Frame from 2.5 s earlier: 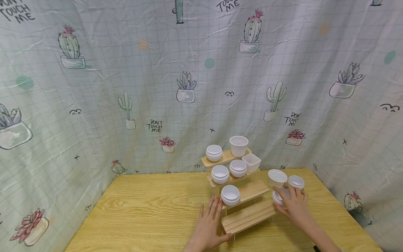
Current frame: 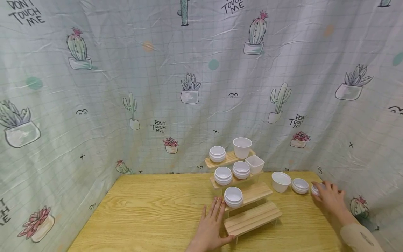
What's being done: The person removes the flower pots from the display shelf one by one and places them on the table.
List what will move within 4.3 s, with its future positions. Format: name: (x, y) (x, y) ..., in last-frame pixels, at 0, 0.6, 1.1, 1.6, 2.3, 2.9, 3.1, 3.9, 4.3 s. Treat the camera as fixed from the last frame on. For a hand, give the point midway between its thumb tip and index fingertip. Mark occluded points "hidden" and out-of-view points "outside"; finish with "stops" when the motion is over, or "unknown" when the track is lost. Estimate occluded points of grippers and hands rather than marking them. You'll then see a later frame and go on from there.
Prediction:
right hand: (312, 189) (313, 188) (309, 186) (310, 186) (309, 187) (304, 192) (300, 192) (288, 196) (274, 199)

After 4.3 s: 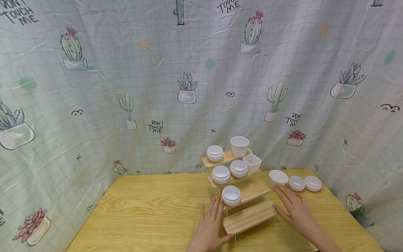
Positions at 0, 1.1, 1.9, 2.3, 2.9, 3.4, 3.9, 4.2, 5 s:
small round white flower pot: (231, 195) (231, 195) (231, 195) (231, 195) (231, 195) (235, 197) (241, 199) (246, 200) (259, 203)
right hand: (271, 197) (241, 198) (227, 195) (225, 196) (225, 196) (227, 199) (233, 200) (239, 202) (251, 204)

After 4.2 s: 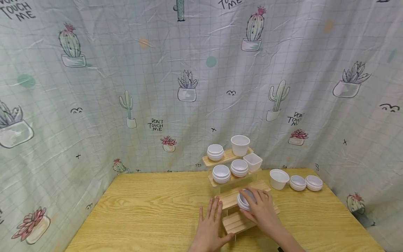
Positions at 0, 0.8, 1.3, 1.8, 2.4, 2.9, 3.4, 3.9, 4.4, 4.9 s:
small round white flower pot: (246, 200) (259, 203) (270, 204) (278, 202) (286, 197) (289, 193) (288, 192) (287, 193) (286, 194) (284, 195)
right hand: (239, 202) (251, 204) (261, 205) (269, 202) (276, 198) (282, 194) (281, 192) (279, 192) (279, 195) (278, 197)

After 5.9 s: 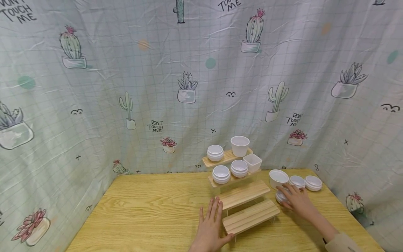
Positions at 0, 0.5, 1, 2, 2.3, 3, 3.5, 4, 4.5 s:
right hand: (278, 196) (276, 194) (269, 191) (257, 177) (255, 173) (251, 164) stops

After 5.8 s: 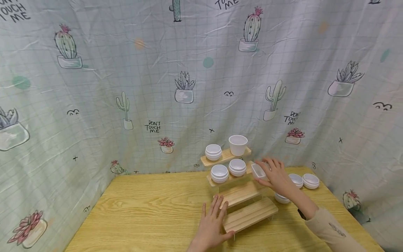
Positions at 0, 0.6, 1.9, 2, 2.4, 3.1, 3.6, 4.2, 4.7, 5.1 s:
square white flower pot: (260, 170) (266, 180) (291, 191) (294, 192) (300, 190) (302, 190) (302, 191) (301, 193) stops
right hand: (255, 171) (259, 181) (284, 192) (287, 192) (293, 190) (296, 190) (295, 190) (294, 192) stops

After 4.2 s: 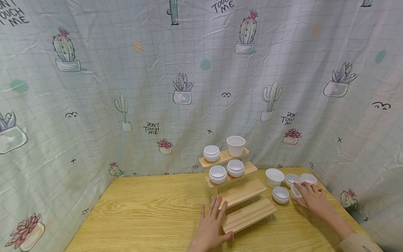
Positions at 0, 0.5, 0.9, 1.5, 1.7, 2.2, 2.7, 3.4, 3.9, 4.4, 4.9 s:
right hand: (292, 192) (293, 193) (292, 193) (293, 194) (292, 194) (293, 194) (293, 193) (290, 190) (284, 190) (275, 190) (266, 186)

